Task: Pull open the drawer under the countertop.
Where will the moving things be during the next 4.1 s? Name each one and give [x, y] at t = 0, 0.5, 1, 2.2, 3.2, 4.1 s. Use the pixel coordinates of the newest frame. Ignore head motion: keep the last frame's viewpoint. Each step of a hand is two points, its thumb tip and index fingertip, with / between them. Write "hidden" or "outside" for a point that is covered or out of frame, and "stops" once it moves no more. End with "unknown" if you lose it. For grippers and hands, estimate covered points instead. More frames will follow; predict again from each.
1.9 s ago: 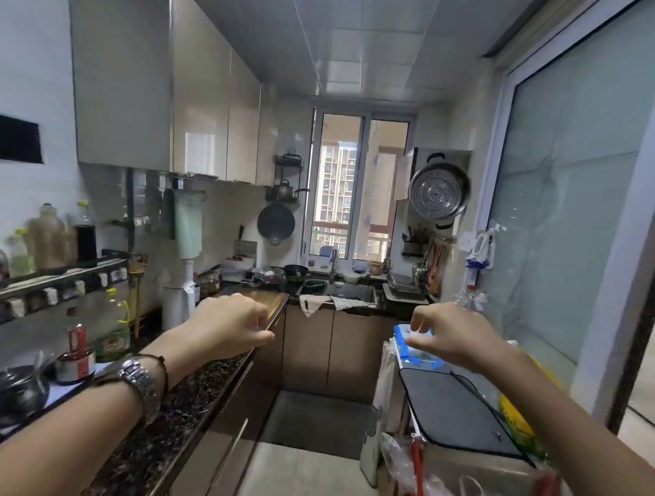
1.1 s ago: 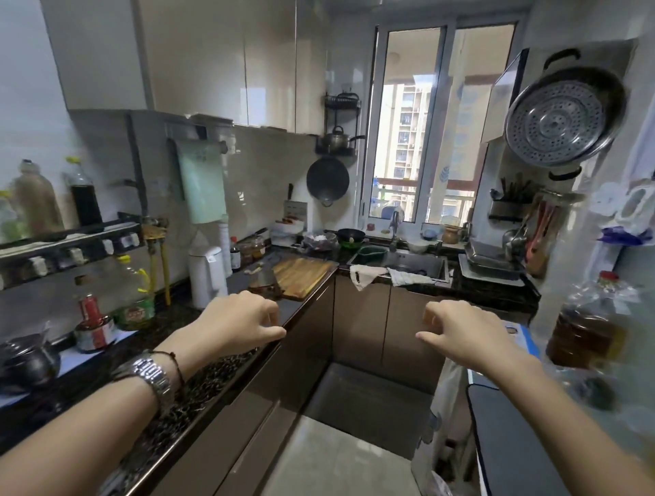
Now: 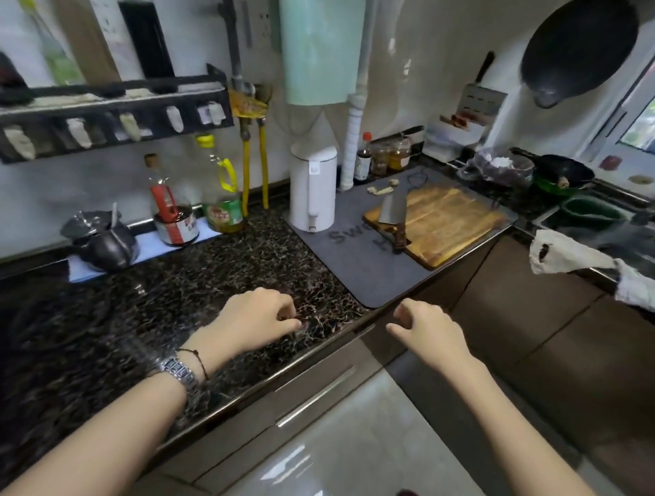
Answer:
pull-out drawer with wire dish rack: [302, 374] [302, 374] [302, 374] [302, 374] [325, 391] [340, 414]
left hand: [304, 319]/[297, 313] [347, 332]/[338, 335] [355, 351]/[335, 327] [347, 369]/[324, 333] [361, 383]/[323, 347] [389, 425]/[378, 420]
right hand: [387, 320]/[397, 314] [395, 326]/[398, 316] [372, 350]/[380, 331] [358, 335]/[365, 335] [383, 361]/[403, 345] [421, 394]/[414, 386]

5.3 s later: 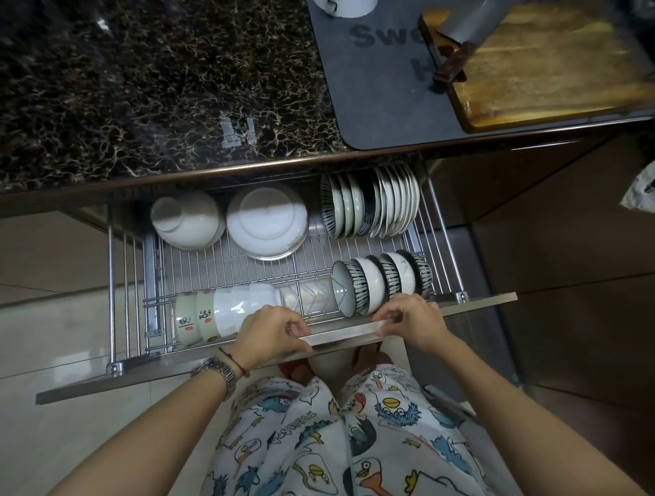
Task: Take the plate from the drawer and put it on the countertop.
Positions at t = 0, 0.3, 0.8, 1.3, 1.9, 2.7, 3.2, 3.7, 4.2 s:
blue and white striped plate: [333, 207] [333, 207] [333, 207] [335, 211] [330, 215] [322, 237] [313, 214] [278, 114] [273, 89]
left hand: [317, 351]/[306, 338] [324, 315]/[312, 322] [338, 226]/[335, 227] [337, 234]/[335, 229] [328, 234]/[327, 229] [352, 248]/[339, 240] [276, 247]/[268, 233] [233, 136]/[225, 120] [229, 104]/[219, 89]
right hand: [374, 330]/[371, 320] [379, 311]/[376, 307] [388, 218]/[382, 213] [380, 211]/[374, 207] [368, 219]/[361, 215] [338, 228]/[333, 214] [346, 192]/[334, 177] [320, 118]/[310, 80] [311, 102]/[305, 67]

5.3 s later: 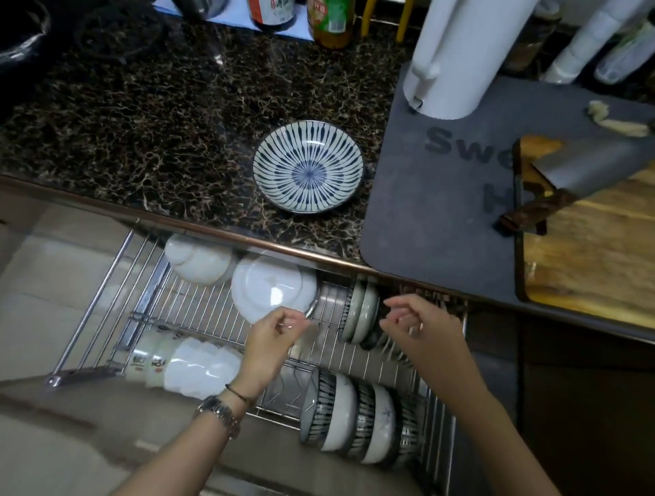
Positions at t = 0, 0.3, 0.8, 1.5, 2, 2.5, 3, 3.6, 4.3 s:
blue and white striped plate: [352, 311] [352, 311] [355, 306] [338, 316] [308, 354] [300, 357] [284, 362] [190, 237] [27, 117]
left hand: [310, 322]/[307, 320] [344, 332]/[338, 323] [348, 322]/[348, 311] [332, 339]/[332, 323] [294, 388]/[299, 370] [274, 377]/[276, 354] [221, 382]/[230, 348] [87, 239]/[105, 195] outside
right hand: [383, 323]/[381, 309] [387, 347]/[385, 331] [383, 334]/[381, 318] [361, 323]/[366, 305] [338, 325]/[337, 311] [340, 344]/[336, 324] [332, 349]/[323, 315] [257, 238]/[246, 186] [63, 127]/[35, 70]

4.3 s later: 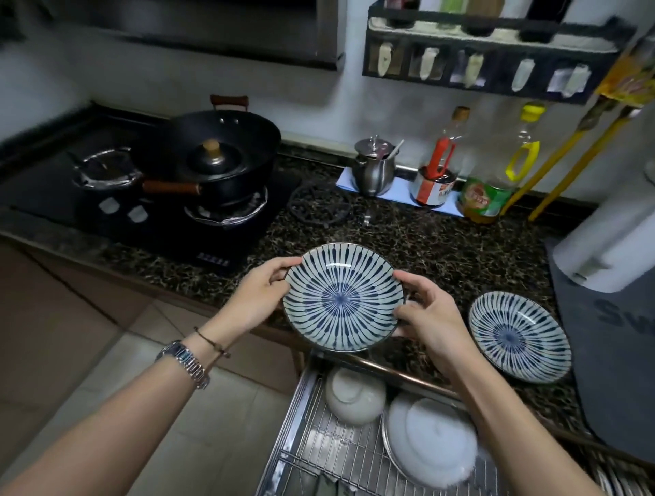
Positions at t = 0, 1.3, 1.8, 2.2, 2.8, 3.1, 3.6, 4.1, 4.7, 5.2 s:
blue and white striped plate: [343, 297] [301, 270] [300, 268] [296, 264] stops
blue and white striped plate: [547, 477] [547, 477] [547, 477] [547, 477] [547, 477] [547, 477] [547, 477] [547, 477] [555, 477] outside
left hand: [288, 285]/[302, 260] [265, 259]/[276, 241] [267, 252]/[273, 238] [277, 281]/[287, 274] [405, 416]/[402, 398] [472, 481]/[472, 459] outside outside/[545, 475] outside/[569, 494] outside
right hand: [389, 313]/[388, 277] [327, 276]/[332, 255] [336, 274]/[348, 267] [374, 311]/[385, 301] [517, 445]/[522, 424] outside outside outside outside/[597, 482] outside/[581, 471]

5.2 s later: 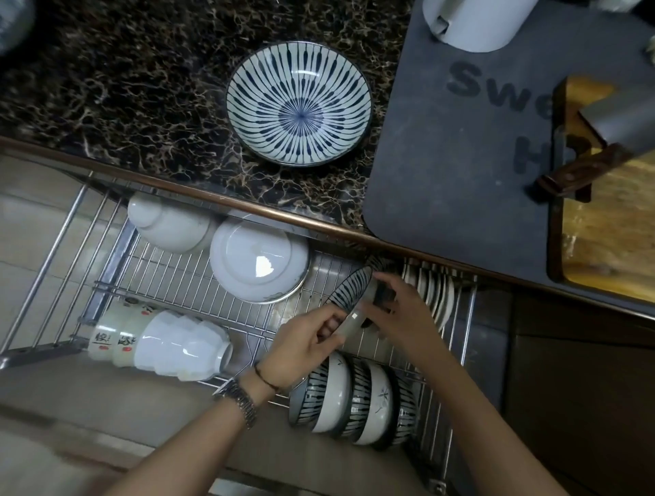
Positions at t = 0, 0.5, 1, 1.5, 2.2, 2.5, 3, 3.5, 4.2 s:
blue and white striped plate: [350, 304] [309, 315] [290, 332] [264, 316] [124, 128] [99, 60] outside [186, 40] [190, 52]
left hand: [344, 337]/[349, 324] [313, 365]/[315, 347] [242, 353]/[240, 323] [187, 351]/[191, 295] outside outside outside outside outside
right hand: [355, 303]/[366, 271] [322, 316]/[331, 286] [309, 332]/[307, 296] [307, 340]/[298, 278] [106, 148]/[81, 27] [58, 57]/outside outside [183, 29]/outside [185, 45]/outside

